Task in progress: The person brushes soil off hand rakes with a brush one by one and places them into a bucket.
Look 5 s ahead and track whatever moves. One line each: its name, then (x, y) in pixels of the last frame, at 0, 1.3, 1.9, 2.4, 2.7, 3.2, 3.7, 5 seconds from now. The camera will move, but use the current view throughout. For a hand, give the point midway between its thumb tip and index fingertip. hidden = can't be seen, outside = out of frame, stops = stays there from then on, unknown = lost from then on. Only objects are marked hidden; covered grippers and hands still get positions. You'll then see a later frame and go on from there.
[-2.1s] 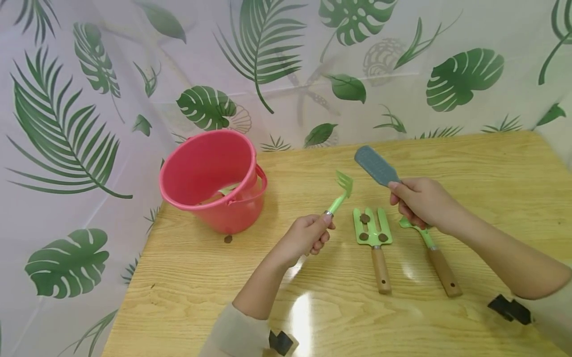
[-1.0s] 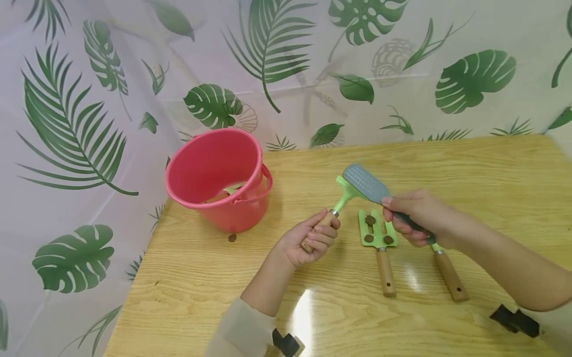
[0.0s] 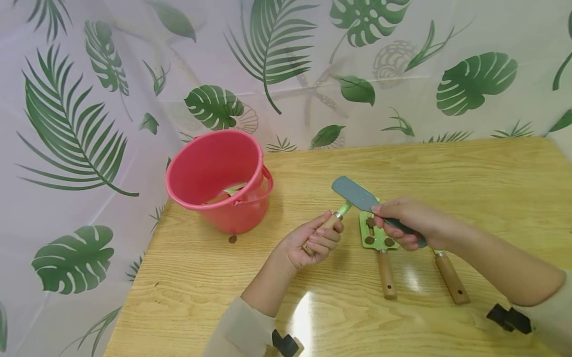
gray-blue cleaning brush: (374, 205) (387, 198) (396, 198) (397, 187) (394, 190) (380, 205) (373, 214) (393, 196)
right hand: (376, 216) (402, 201) (402, 199) (406, 192) (402, 197) (387, 216) (381, 224) (402, 203)

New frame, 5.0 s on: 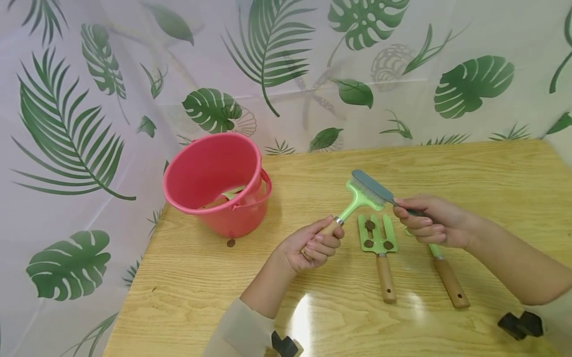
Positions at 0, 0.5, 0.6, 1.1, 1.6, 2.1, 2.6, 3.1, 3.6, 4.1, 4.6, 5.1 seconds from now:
gray-blue cleaning brush: (391, 199) (390, 201) (389, 200) (396, 195) (394, 190) (379, 206) (370, 221) (382, 210) (391, 200) (390, 203) (395, 203) (406, 203)
green hand rake with wooden handle: (340, 220) (338, 223) (338, 222) (336, 221) (336, 218) (338, 216) (339, 219) (341, 219) (339, 220) (337, 224) (337, 229) (324, 223)
left hand: (338, 220) (336, 222) (336, 221) (334, 221) (335, 219) (337, 216) (340, 216) (339, 219) (338, 220) (336, 224) (336, 229) (329, 229)
right hand: (401, 206) (406, 205) (406, 204) (403, 198) (400, 197) (385, 217) (377, 231) (387, 220) (398, 208) (402, 207) (402, 205) (410, 211)

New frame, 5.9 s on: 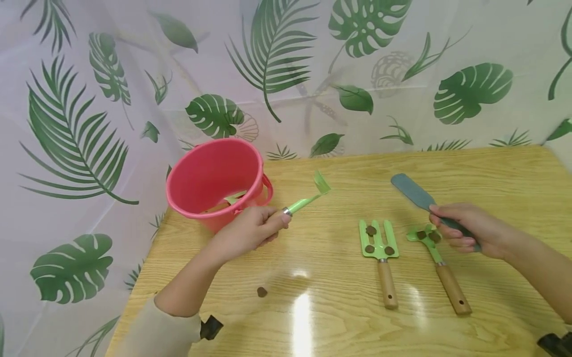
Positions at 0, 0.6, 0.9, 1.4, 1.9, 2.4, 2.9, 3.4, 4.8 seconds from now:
gray-blue cleaning brush: (431, 205) (447, 200) (457, 201) (464, 202) (469, 199) (472, 202) (474, 208) (477, 213) (480, 213)
green hand rake with wooden handle: (289, 211) (232, 175) (208, 174) (213, 188) (214, 194) (222, 198) stops
left hand: (293, 224) (241, 191) (223, 188) (225, 197) (228, 201) (228, 194) (240, 173) (277, 181) (363, 255)
right hand: (432, 214) (447, 210) (456, 210) (462, 211) (464, 207) (467, 209) (469, 216) (474, 220) (477, 221)

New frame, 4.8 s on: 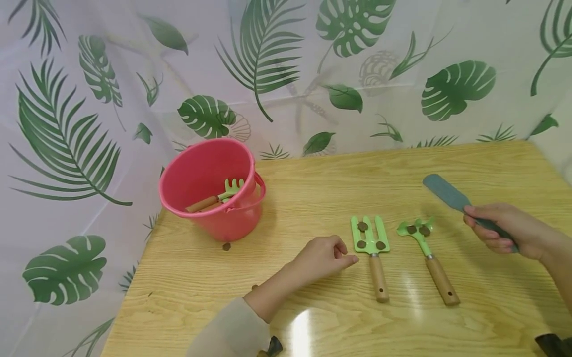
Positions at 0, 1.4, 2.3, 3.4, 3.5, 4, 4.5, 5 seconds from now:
gray-blue cleaning brush: (466, 206) (476, 208) (467, 209) (419, 206) (410, 207) (379, 222) (371, 224) (374, 223)
green three-pronged hand fork with wooden handle: (374, 255) (369, 253) (359, 248) (346, 226) stops
left hand: (354, 251) (370, 267) (361, 246) (349, 227) (349, 227) (350, 226) (350, 229) (348, 232)
right hand: (463, 214) (473, 215) (464, 216) (421, 213) (412, 216) (384, 230) (377, 232) (379, 230)

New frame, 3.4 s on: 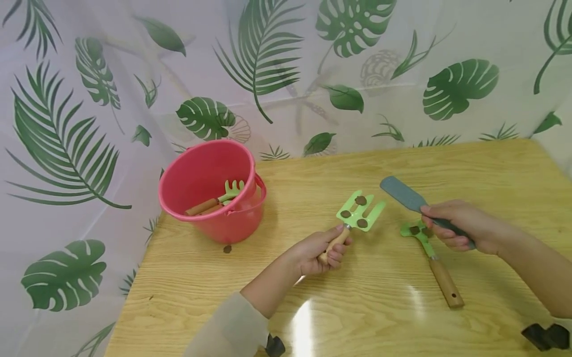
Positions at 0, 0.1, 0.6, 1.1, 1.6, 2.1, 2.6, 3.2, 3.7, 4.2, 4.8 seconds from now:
gray-blue cleaning brush: (422, 207) (413, 209) (381, 224) (373, 226) (376, 225) (377, 226) (389, 213) (395, 207) (388, 210) (367, 227) (364, 232)
green three-pronged hand fork with wooden handle: (348, 228) (348, 228) (348, 227) (348, 228) (348, 232) (342, 240) (332, 241) (328, 242) (329, 238) (337, 234) (340, 234)
left hand: (350, 229) (350, 229) (351, 228) (351, 231) (350, 234) (345, 242) (336, 243) (332, 243) (333, 240) (340, 237) (343, 238)
right hand: (423, 215) (415, 217) (386, 232) (379, 234) (381, 233) (381, 233) (391, 221) (395, 215) (389, 218) (371, 233) (370, 239)

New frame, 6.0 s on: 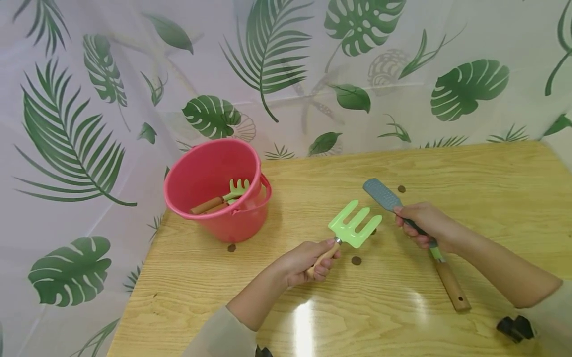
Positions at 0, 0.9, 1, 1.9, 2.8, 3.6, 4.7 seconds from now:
gray-blue cleaning brush: (397, 207) (389, 216) (385, 217) (364, 237) (378, 218) (399, 204) (406, 202)
green three-pronged hand fork with wooden handle: (339, 241) (337, 239) (338, 238) (340, 236) (335, 243) (323, 237) (321, 224)
left hand: (342, 243) (341, 240) (342, 239) (344, 240) (338, 244) (328, 240) (321, 220)
right hand: (396, 215) (389, 223) (388, 225) (370, 243) (382, 226) (397, 211) (400, 210)

